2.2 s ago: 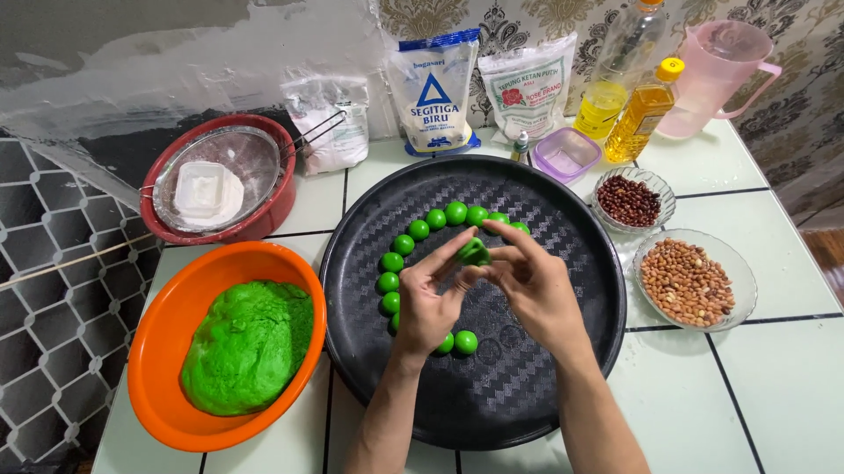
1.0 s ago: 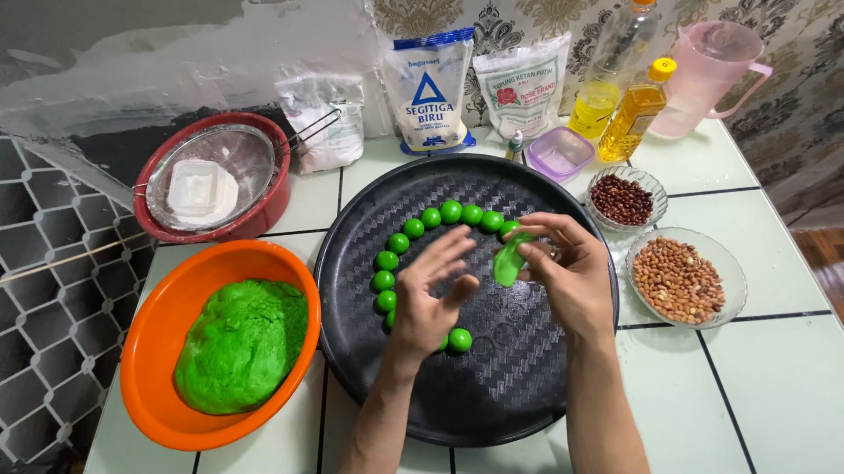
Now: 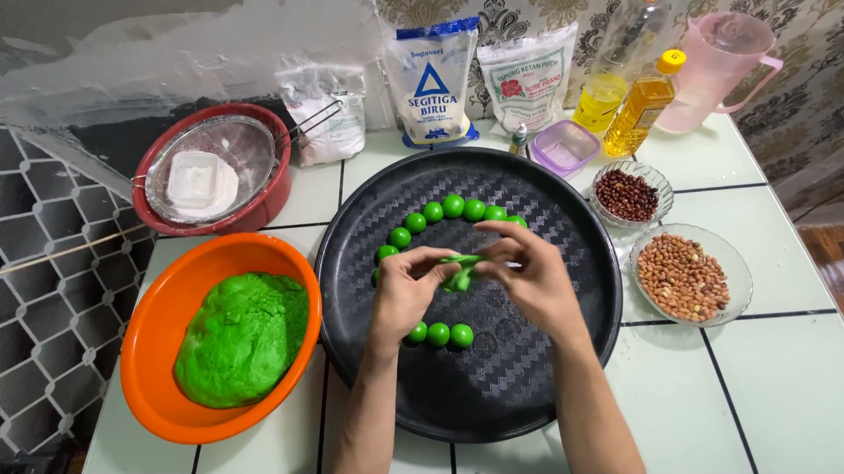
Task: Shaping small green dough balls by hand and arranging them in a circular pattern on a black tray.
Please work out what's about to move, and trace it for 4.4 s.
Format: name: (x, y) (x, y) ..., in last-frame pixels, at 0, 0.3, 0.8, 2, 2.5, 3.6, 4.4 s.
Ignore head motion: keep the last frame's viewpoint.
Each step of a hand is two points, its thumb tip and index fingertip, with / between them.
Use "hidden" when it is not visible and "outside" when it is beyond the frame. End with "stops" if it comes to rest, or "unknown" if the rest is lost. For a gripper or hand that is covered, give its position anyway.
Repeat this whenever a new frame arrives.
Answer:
small green dough piece: (462, 267) (460, 254) (453, 232) (438, 247) (448, 268) (469, 249) (444, 250)
left hand: (462, 262)/(459, 251) (457, 250)/(453, 241) (458, 249)/(449, 224) (389, 234)/(433, 213) (460, 261)/(474, 262) (472, 260)/(474, 241) (433, 246)/(438, 235)
right hand: (475, 266)/(474, 221) (466, 270)/(475, 219) (468, 255)/(461, 220) (453, 279)/(458, 208) (459, 277)/(468, 221) (465, 268)/(480, 212) (484, 248)/(506, 201)

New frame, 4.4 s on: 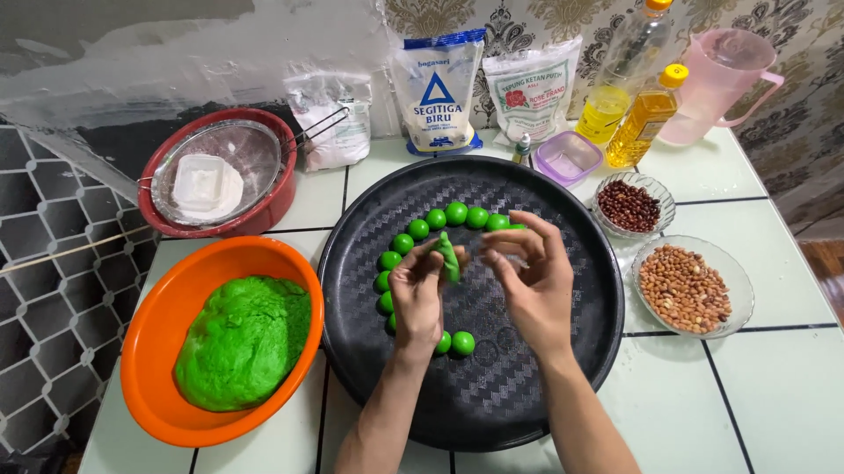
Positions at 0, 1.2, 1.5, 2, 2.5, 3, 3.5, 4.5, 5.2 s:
small green dough piece: (448, 257) (478, 262) (463, 270) (462, 253) (453, 252) (456, 264) (486, 268) (444, 229) (458, 265)
left hand: (438, 252)/(443, 242) (481, 278)/(483, 244) (466, 271)/(470, 263) (429, 246)/(460, 230) (441, 252)/(451, 234) (447, 255)/(445, 244) (493, 296)/(481, 262) (427, 247)/(452, 218) (462, 271)/(445, 223)
right hand: (489, 255)/(512, 209) (479, 264)/(486, 218) (460, 282)/(461, 237) (465, 260)/(462, 234) (479, 260)/(488, 229) (454, 283)/(457, 220) (477, 277)/(481, 223) (469, 272)/(462, 218) (463, 276)/(488, 220)

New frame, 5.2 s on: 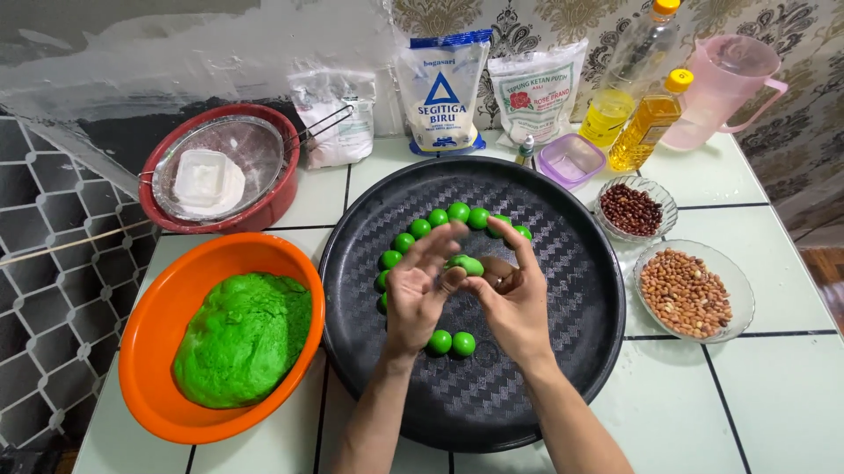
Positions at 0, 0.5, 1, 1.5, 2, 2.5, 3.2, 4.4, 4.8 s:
small green dough piece: (464, 266) (461, 253) (449, 255) (475, 271) (475, 264) (447, 266) (467, 266) (470, 257) (447, 258)
left hand: (469, 272)/(452, 223) (439, 251)/(454, 234) (452, 265)/(450, 239) (488, 281)/(493, 270) (446, 253)/(485, 239) (445, 261)/(455, 242) (437, 268)/(472, 237) (479, 266)/(478, 228) (448, 263)/(469, 241)
right hand: (468, 277)/(494, 222) (475, 259)/(492, 217) (503, 266)/(478, 228) (470, 282)/(477, 223) (500, 265)/(477, 250) (467, 276)/(484, 221) (483, 277)/(487, 217) (480, 264)/(498, 212) (479, 268)/(473, 231)

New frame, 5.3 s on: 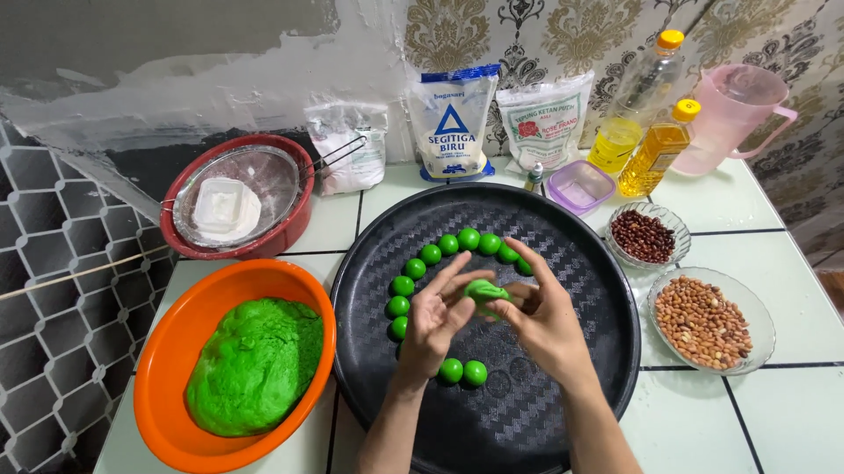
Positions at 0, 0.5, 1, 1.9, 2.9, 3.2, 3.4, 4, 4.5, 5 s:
small green dough piece: (484, 292) (482, 292) (487, 294) (464, 296) (455, 287) (488, 295) (484, 301) (461, 286) (485, 294) (478, 283)
left hand: (476, 304)/(472, 253) (480, 295)/(478, 260) (479, 296)/(500, 276) (457, 294)/(455, 275) (445, 284)/(449, 269) (497, 307)/(492, 279) (481, 304)/(482, 267) (444, 276)/(468, 256) (488, 304)/(498, 276) (443, 278)/(456, 265)
right hand: (490, 308)/(507, 241) (494, 303)/(501, 236) (480, 302)/(494, 250) (470, 314)/(501, 245) (492, 305)/(503, 247) (485, 301)/(484, 255) (480, 306)/(481, 256) (467, 312)/(477, 247) (478, 304)/(508, 238) (497, 288)/(531, 227)

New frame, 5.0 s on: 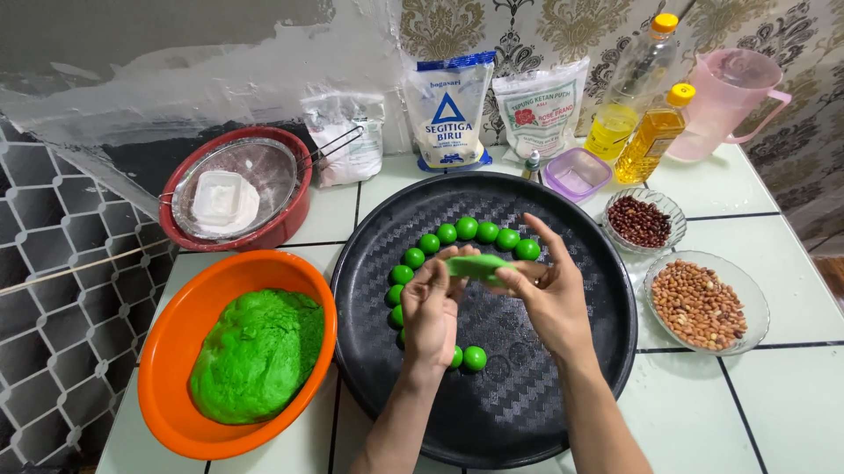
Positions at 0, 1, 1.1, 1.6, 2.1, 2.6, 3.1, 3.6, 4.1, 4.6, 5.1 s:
small green dough piece: (477, 269) (482, 283) (481, 283) (452, 254) (479, 284) (476, 262) (470, 282) (487, 278) (452, 283) (464, 271) (453, 269)
left hand: (443, 264)/(455, 251) (491, 298)/(466, 245) (491, 293)/(482, 264) (430, 264)/(455, 243) (481, 281)/(482, 250) (483, 280)/(466, 234) (467, 278)/(482, 272) (460, 267)/(502, 261) (446, 272)/(462, 256) (448, 264)/(457, 248) (461, 274)/(459, 246)
right hand: (496, 273)/(529, 212) (487, 290)/(503, 253) (488, 287)/(502, 254) (458, 298)/(466, 246) (474, 293)/(496, 232) (548, 252)/(511, 228) (475, 300)/(491, 235) (498, 276)/(490, 246) (504, 276)/(518, 228) (481, 278)/(501, 224) (527, 276)/(503, 223)

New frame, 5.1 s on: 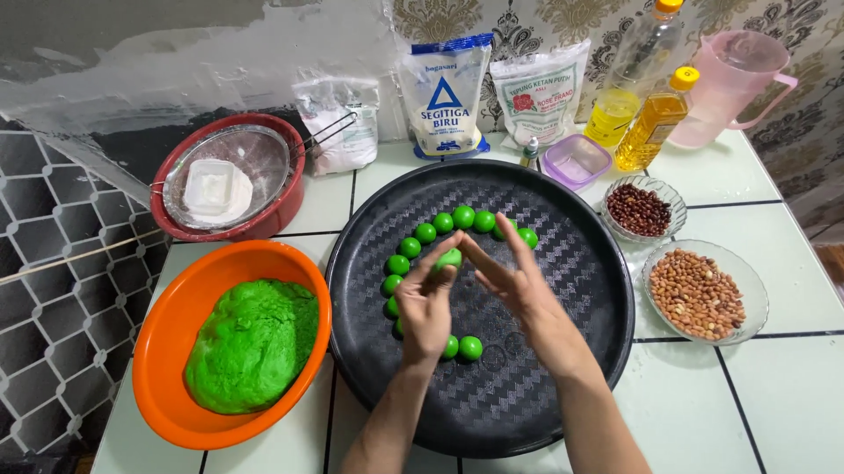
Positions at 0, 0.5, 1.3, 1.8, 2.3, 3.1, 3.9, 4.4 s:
small green dough piece: (447, 261) (419, 268) (491, 328) (463, 339) (482, 327) (494, 322) (466, 347) hidden
left hand: (456, 266)/(454, 237) (386, 246)/(431, 276) (493, 293)/(471, 230) (455, 302)/(448, 230) (448, 292)/(454, 211) (455, 288)/(457, 212) (404, 296)/(430, 212) (443, 380)/(466, 304)
right hand: (522, 270)/(498, 214) (481, 276)/(491, 220) (496, 278)/(501, 210) (487, 310)/(482, 222) (488, 242)/(482, 192) (524, 290)/(524, 199) (458, 343)/(511, 260) (482, 376)/(498, 269)

